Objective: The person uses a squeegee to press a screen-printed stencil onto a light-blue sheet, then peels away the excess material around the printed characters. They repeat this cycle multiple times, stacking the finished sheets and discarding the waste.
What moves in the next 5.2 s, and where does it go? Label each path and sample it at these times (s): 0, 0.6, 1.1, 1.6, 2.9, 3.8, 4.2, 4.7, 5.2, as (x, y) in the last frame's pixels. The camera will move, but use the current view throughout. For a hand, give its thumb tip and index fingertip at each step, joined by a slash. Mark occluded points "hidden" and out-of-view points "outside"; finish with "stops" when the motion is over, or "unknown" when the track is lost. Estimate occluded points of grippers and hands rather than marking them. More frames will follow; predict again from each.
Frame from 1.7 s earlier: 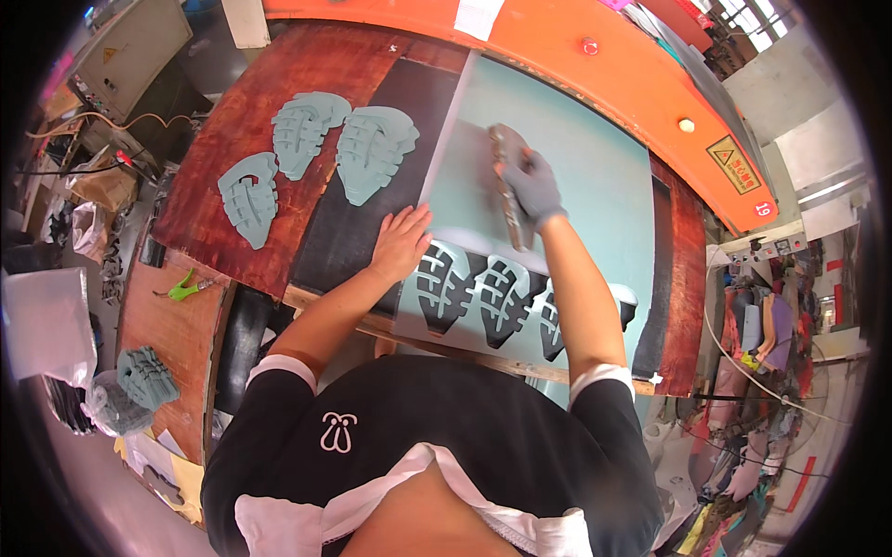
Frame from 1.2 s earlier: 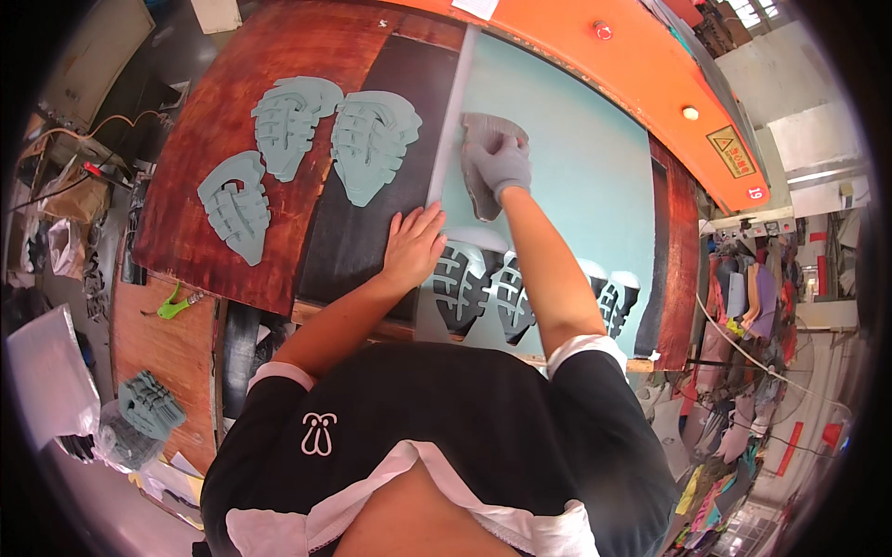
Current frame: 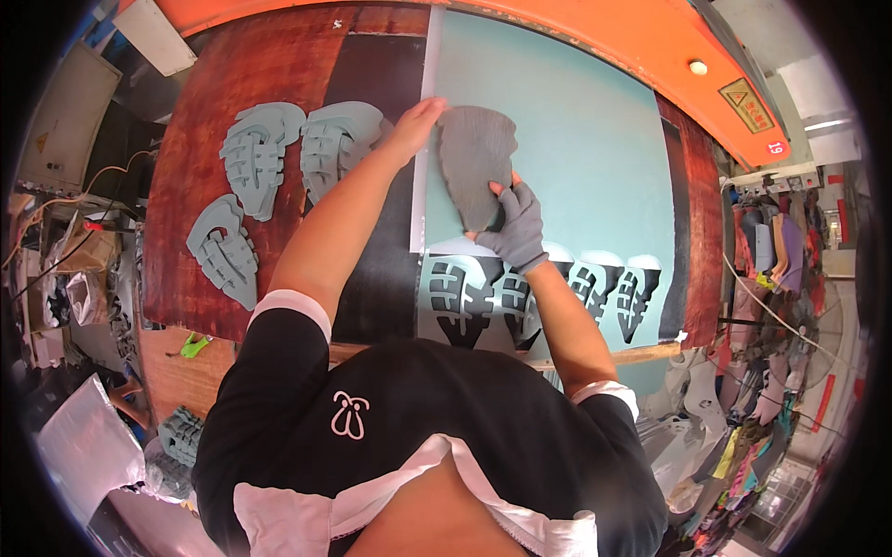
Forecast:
grey-brown metal cutting die: (477, 164) (476, 161) (476, 161) hidden hidden (433, 399) (435, 377) (503, 376) (501, 373)
red wooden sliding board with black mat: (439, 174) (443, 176) (478, 190) (429, 242) (395, 379) (410, 483) stops
left hand: (440, 101)/(446, 100) (388, 332)/(384, 331) (384, 301)/(374, 311) (379, 298)/(371, 302) (378, 399)/(370, 393) (397, 488)/(392, 486) (411, 433)/(401, 422) (409, 432)/(403, 420) unknown
right hand: (473, 234)/(495, 181) (549, 333)/(557, 327) (547, 307)/(550, 307) (715, 254)/(711, 256) (584, 402)/(588, 389) (438, 447)/(458, 421) (413, 424)/(437, 394) (478, 421)/(503, 389) (472, 421)/(496, 392)

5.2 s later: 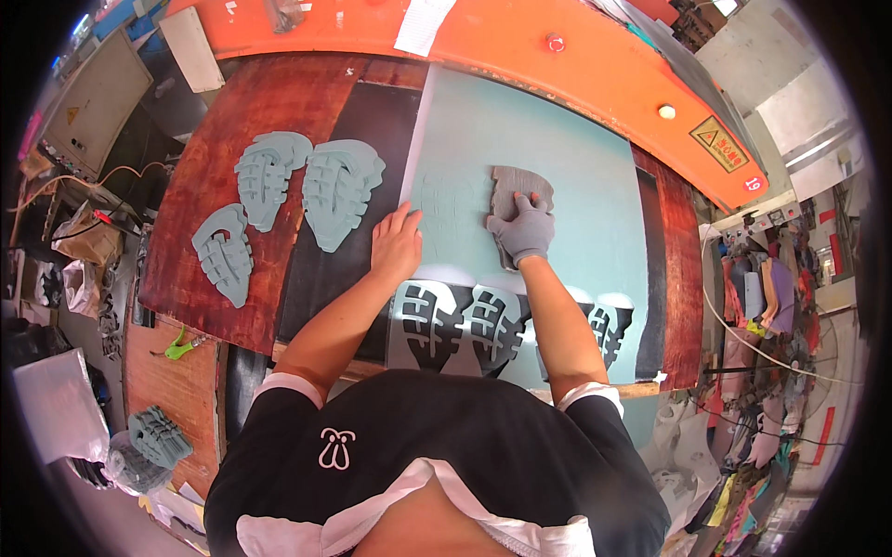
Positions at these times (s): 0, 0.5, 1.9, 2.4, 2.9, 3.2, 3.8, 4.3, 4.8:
grey-brown metal cutting die: (520, 209) (520, 212) (511, 189) (511, 189) (523, 194) (527, 198) (528, 190) stops
red wooden sliding board with black mat: (432, 209) (432, 209) (476, 294) (468, 257) (449, 207) (449, 207) (449, 207) (449, 207) (477, 224)
right hand: (492, 222)/(518, 198) (501, 216)/(523, 198) (514, 380)/(528, 372) (538, 365)/(551, 351) (506, 251)/(545, 219) (510, 252)/(546, 219) (518, 242)/(548, 215) (541, 297)/(551, 278) (525, 341)/(536, 341)

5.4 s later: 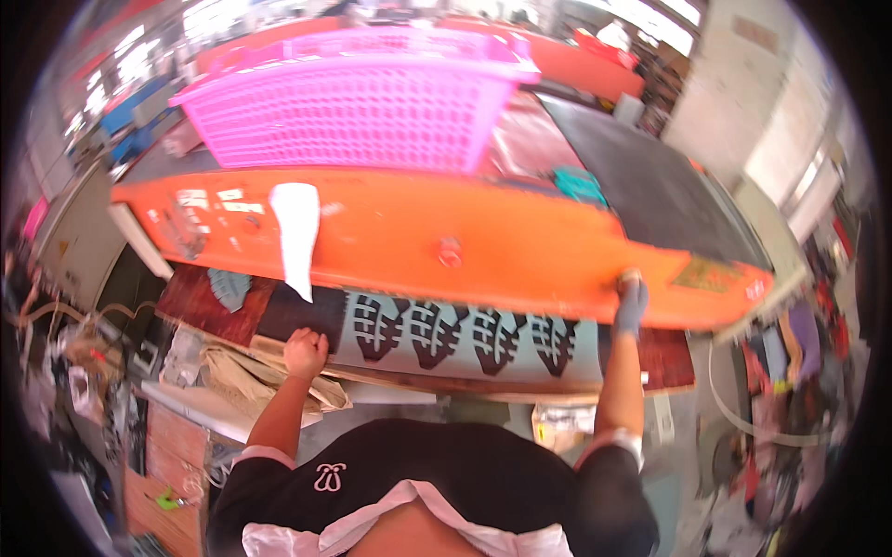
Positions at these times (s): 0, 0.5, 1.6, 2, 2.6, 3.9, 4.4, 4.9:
grey-brown metal cutting die: (443, 254) (443, 254) (443, 254) (432, 390) (473, 369) (484, 377) stops
red wooden sliding board with black mat: (418, 331) (365, 330) (287, 502) (180, 382) stops
left hand: (324, 337)/(316, 346) (327, 331)/(321, 339) (274, 501)/(267, 509) (299, 474)/(292, 468) (390, 446)/(394, 421) (403, 439)/(406, 421) (413, 434)/(415, 411) (416, 430)/(415, 407)
right hand: (629, 283)/(619, 286) (567, 365)/(569, 364) (581, 525)/(582, 530) (419, 414)/(452, 387) (454, 373)/(473, 356) (474, 422)/(479, 342) outside/(144, 507) outside/(162, 540)

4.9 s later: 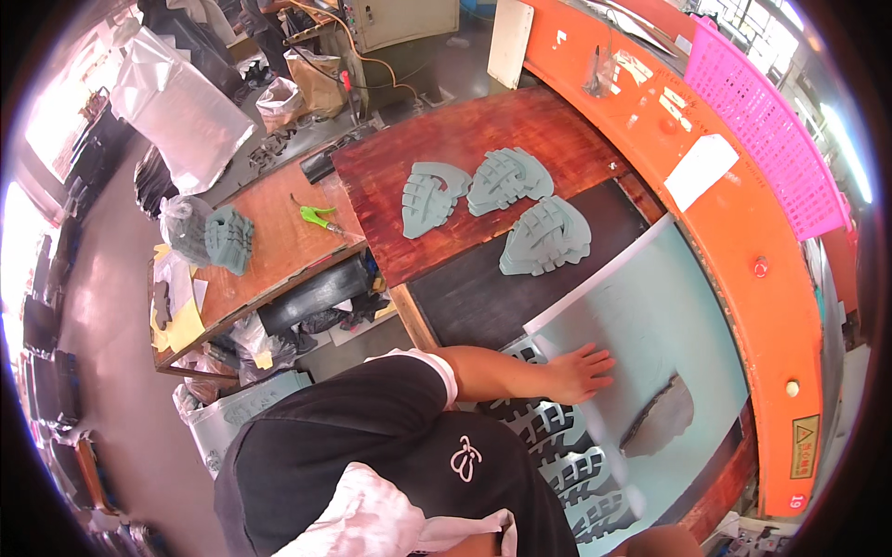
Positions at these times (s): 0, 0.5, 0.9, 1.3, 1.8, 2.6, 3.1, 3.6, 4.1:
red wooden sliding board with black mat: (571, 304) (571, 304) (571, 304) (571, 304) (571, 304) (622, 455) (559, 442) (484, 471) (500, 454)
left hand: (591, 396)/(606, 380) (593, 393)/(609, 378) (596, 390)/(611, 374) (586, 380)/(606, 368) (567, 378)/(588, 368) (471, 369)/(470, 361) (478, 360)/(468, 352) (472, 371)/(463, 362) (481, 370)/(470, 360)
right hand: (577, 554)/(609, 544) (582, 556)/(610, 549) outside (640, 508)/(650, 505) (574, 512)/(578, 513) (574, 515)/(574, 520) (632, 542)/(632, 537) (563, 542)/(566, 544) (586, 549)/(595, 545)

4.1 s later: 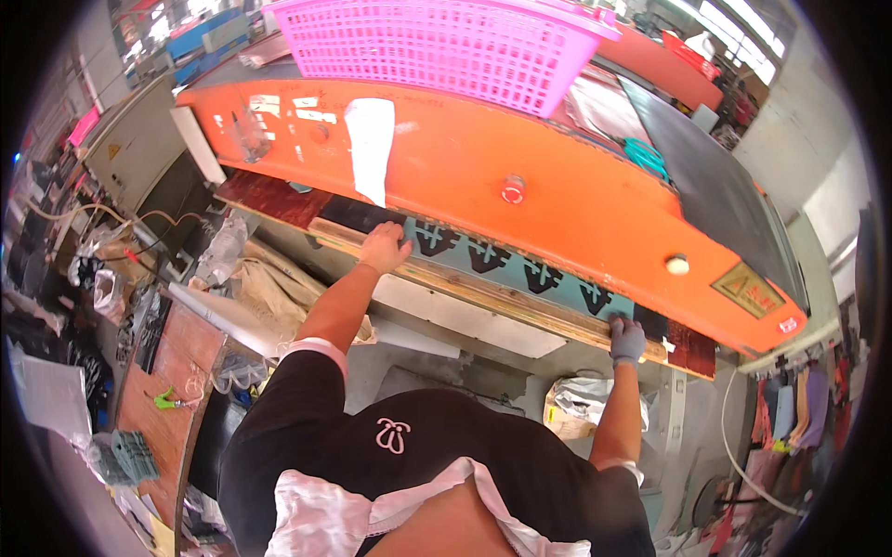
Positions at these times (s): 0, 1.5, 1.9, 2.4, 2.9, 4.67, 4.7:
grey-brown metal cutting die: hidden (512, 381) (516, 395) (572, 418) (571, 421) (545, 459) (545, 459)
red wooden sliding board with black mat: (467, 260) (445, 408) (445, 408) (445, 408) (445, 408) (435, 449) (435, 453)
left hand: (408, 243)/(396, 241) (435, 434)/(445, 411) (447, 450)/(459, 427) (446, 450)/(458, 426) (446, 448)/(459, 423) (378, 493)/(361, 487) (377, 492)/(362, 486)
right hand: (616, 323)/(619, 319) (478, 393)/(527, 374) (503, 394)/(543, 370) (544, 409)/(583, 394) (541, 409)/(578, 393) (497, 531)/(505, 534) (497, 531)/(505, 532)

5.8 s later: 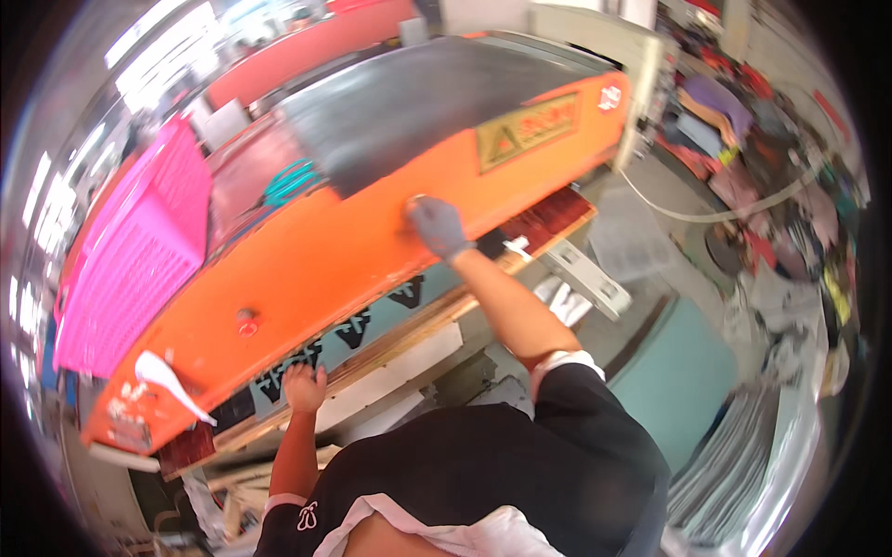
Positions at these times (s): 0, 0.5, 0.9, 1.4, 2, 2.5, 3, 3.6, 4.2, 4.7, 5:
grey-brown metal cutting die: (363, 233) (363, 233) (363, 233) (363, 233) (504, 369) (510, 373) (639, 372) (644, 380) stops
light-blue sheet with cut-outs: (351, 331) (351, 331) (351, 331) (351, 331) (351, 331) (351, 331) (351, 331) (421, 439) (436, 487) (434, 488) (414, 527)
red wooden sliding board with black mat: (355, 337) (347, 329) (350, 326) (376, 381) (389, 422) stops
left hand: (322, 370)/(312, 379) (311, 363)/(302, 374) (323, 378)/(315, 385) (408, 500)/(396, 505) (432, 534)/(411, 517) (433, 520)/(412, 501) (430, 522)/(409, 503) outside outside outside outside
right hand: (409, 205)/(408, 212) (410, 318)/(422, 309) (426, 322)/(437, 319) (523, 424)/(531, 420) (477, 414)/(504, 364) (504, 393)/(516, 352) (620, 389)/(634, 357) (615, 432)/(626, 438) (645, 449)/(649, 445) (656, 468)/(674, 447) (498, 546)/(493, 529)

